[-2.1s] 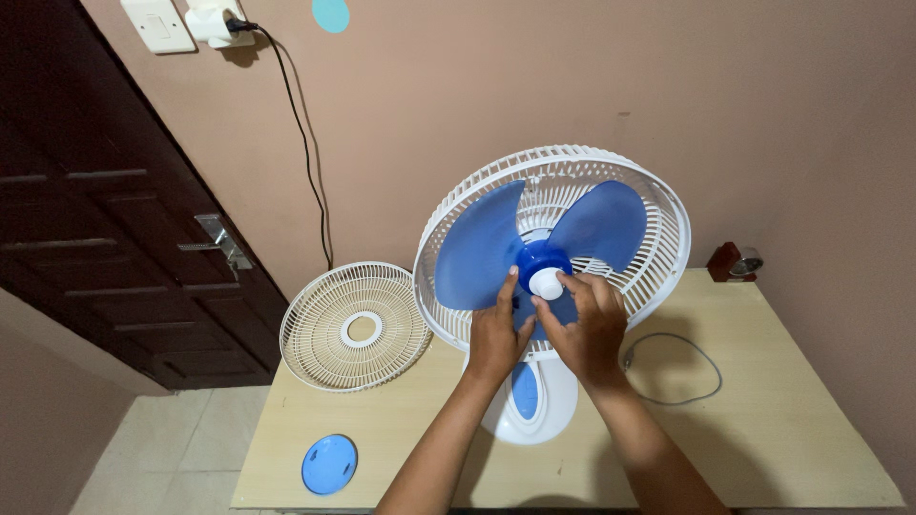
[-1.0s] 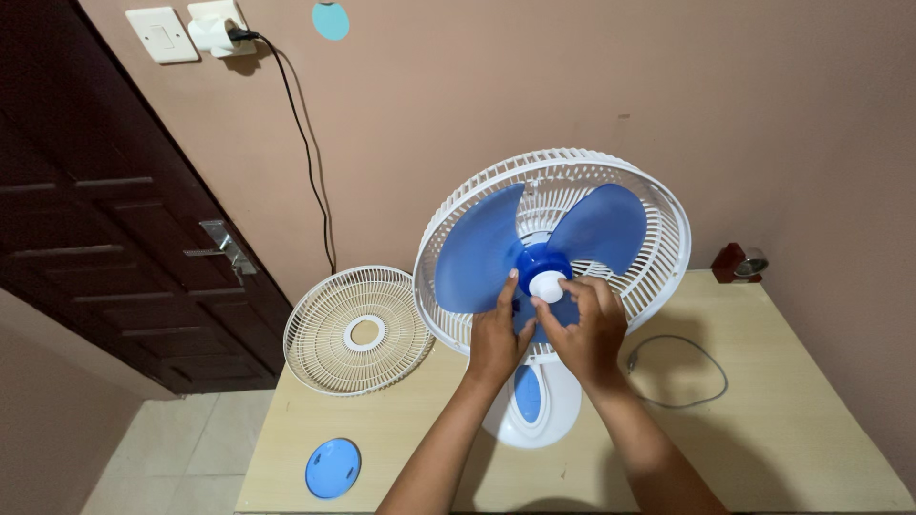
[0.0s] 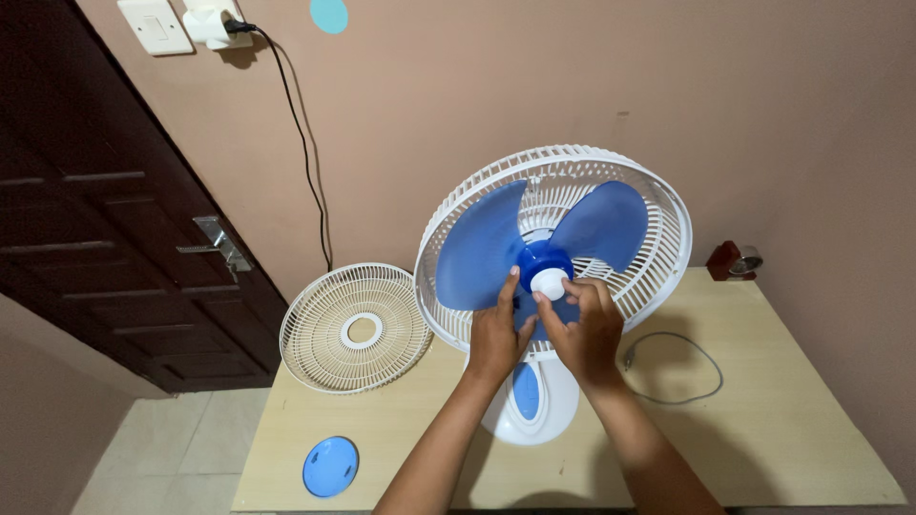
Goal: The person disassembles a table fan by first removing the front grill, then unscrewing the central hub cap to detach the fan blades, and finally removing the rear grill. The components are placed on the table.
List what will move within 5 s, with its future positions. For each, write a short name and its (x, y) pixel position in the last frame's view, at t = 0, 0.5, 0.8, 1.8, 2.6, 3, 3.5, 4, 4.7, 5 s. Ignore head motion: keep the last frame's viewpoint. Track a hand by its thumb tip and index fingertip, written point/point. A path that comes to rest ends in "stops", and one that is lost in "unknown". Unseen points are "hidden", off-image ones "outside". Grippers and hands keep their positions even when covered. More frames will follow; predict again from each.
white hub cap: (550, 283) (548, 284) (551, 285) (549, 285) (549, 285) (550, 285) (550, 285) (551, 286) (556, 292) (578, 307)
right hand: (536, 296)/(568, 282) (541, 301)/(556, 276) (535, 297)/(568, 282) (533, 298)/(569, 285) (536, 299)/(566, 286) (533, 298)/(569, 282) (537, 300)/(562, 282) (529, 303)/(571, 283) (547, 306)/(571, 292) (596, 313)/(581, 309)

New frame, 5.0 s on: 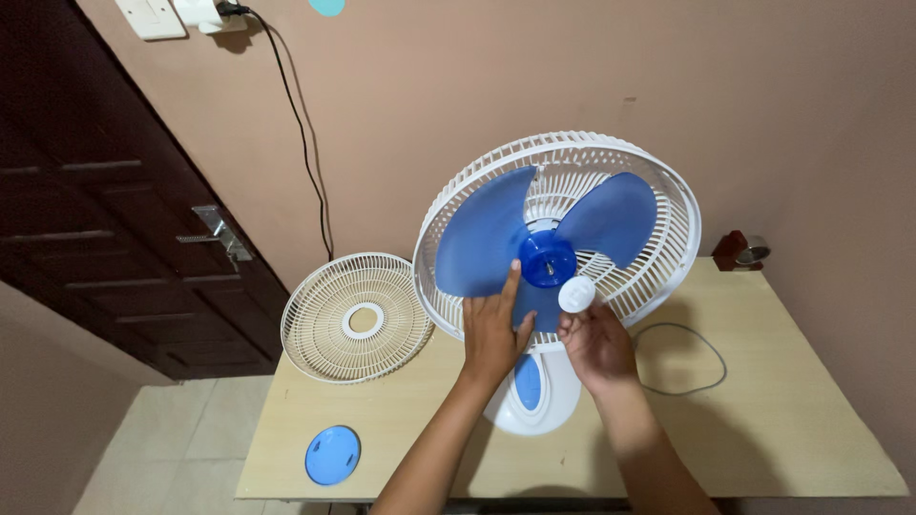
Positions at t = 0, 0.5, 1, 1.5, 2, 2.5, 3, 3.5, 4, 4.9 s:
white hub cap: (577, 295) (559, 354) (500, 413) (358, 430) (319, 413) (326, 408) (311, 423) stops
left hand: (533, 316)/(511, 261) (576, 384)/(528, 326) (509, 425)/(487, 397) (373, 437)/(344, 421) (335, 418)/(304, 401) (343, 408)/(309, 392) (449, 386)/(422, 363) (532, 316)/(494, 278) (546, 291)/(516, 264) (544, 291)/(525, 271)
right hand: (595, 300)/(580, 296) (579, 355)/(554, 346) (538, 400)/(529, 399) (503, 438)/(500, 437) (489, 441)/(487, 440) (492, 440)/(490, 436) (545, 392)/(538, 384) (618, 328)/(640, 303) (619, 300)/(670, 272) (558, 294)/(565, 252)

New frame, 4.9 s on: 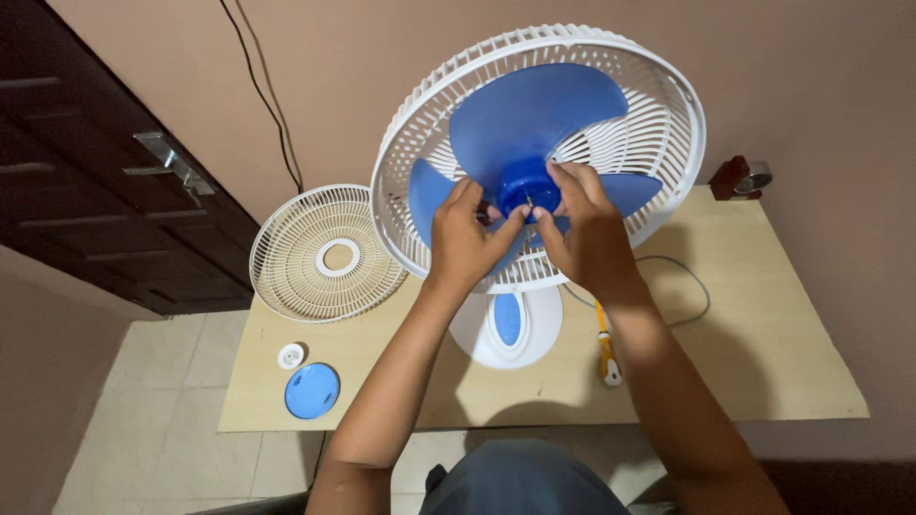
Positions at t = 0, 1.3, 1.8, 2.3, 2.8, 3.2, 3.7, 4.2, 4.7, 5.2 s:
blue fan blades: (528, 190) (524, 190) (525, 193) (527, 197) (528, 197) (526, 196) (524, 196) (528, 199) (534, 271) (459, 378)
left hand: (524, 209)/(503, 187) (522, 211)/(499, 180) (524, 213)/(499, 189) (519, 211)/(499, 194) (520, 209)/(502, 191) (522, 208)/(502, 190) (520, 207)/(502, 195) (527, 208)/(506, 206) (531, 282)/(515, 267) (454, 381)/(431, 390)
right hand: (539, 212)/(547, 164) (538, 215)/(543, 165) (538, 213)/(542, 165) (542, 203)/(544, 168) (544, 204)/(547, 168) (546, 204)/(546, 168) (538, 222)/(551, 171) (554, 215)/(554, 177) (554, 291)/(558, 254) (531, 370)/(549, 333)

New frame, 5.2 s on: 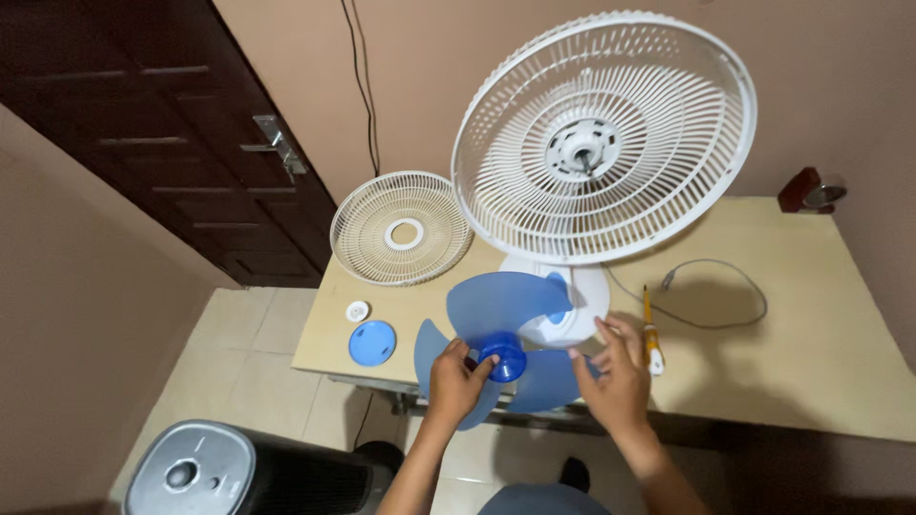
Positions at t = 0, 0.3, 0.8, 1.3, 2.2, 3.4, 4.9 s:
blue fan blades: (501, 358) (464, 381) (452, 370) (407, 311) (404, 232) stops
left hand: (496, 359)/(473, 363) (459, 381)/(447, 377) (457, 397)/(427, 353) (423, 328)/(389, 304) (419, 242)/(393, 230) (397, 176)/(396, 146) (588, 177)/(588, 136)
right hand: (573, 355)/(594, 321) (540, 397)/(539, 393) (530, 392)/(529, 393) (572, 365)/(572, 355) (600, 340)/(600, 336) (636, 316)/(635, 306) (582, 178)/(602, 155)

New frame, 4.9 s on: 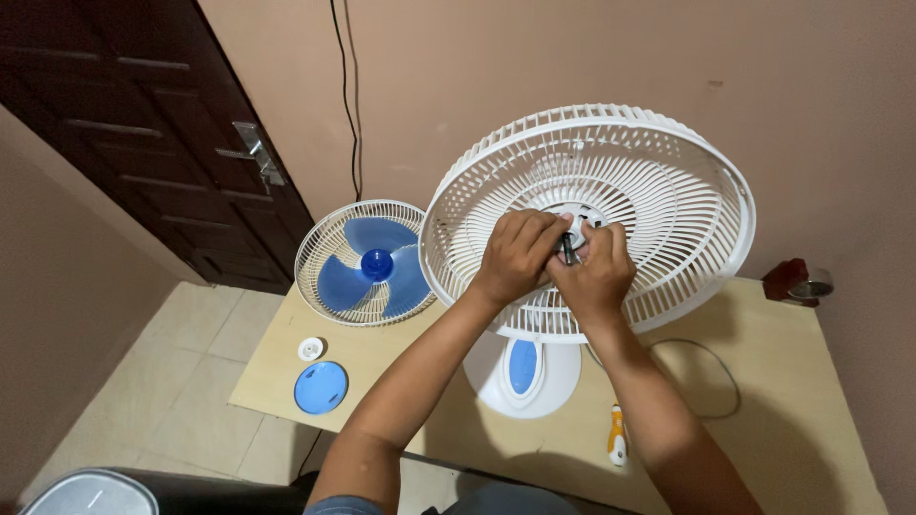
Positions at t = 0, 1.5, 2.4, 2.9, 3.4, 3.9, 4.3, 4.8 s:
right hand: (559, 247)/(581, 230) (556, 251)/(574, 228) (571, 292)/(598, 261) (692, 318)/(736, 308) (662, 309)/(665, 303) (658, 310)/(661, 302) (654, 312)/(659, 304) (652, 315)/(657, 306)

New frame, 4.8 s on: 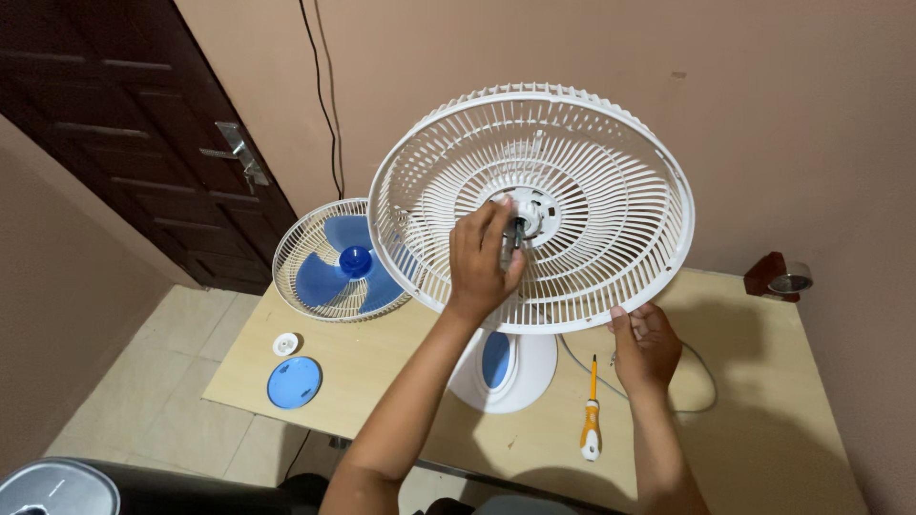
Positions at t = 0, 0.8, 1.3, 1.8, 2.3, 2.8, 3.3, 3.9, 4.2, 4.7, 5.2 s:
left hand: (518, 247)/(506, 201) (529, 241)/(505, 205) (512, 245)/(527, 199) (522, 244)/(502, 208) (515, 250)/(519, 204) (513, 263)/(501, 218) (507, 256)/(511, 208) (502, 263)/(498, 213) (504, 248)/(513, 200) (503, 265)/(492, 222) (507, 242)/(515, 203)
right hand: (617, 310)/(623, 301) (618, 310)/(624, 299) (617, 310)/(622, 302) (616, 311)/(623, 302) (618, 312)/(624, 302) (623, 321)/(632, 312) (558, 299)/(582, 267) (540, 254)/(548, 220) (574, 273)/(590, 247) (631, 308)/(676, 291) (623, 309)/(646, 295)

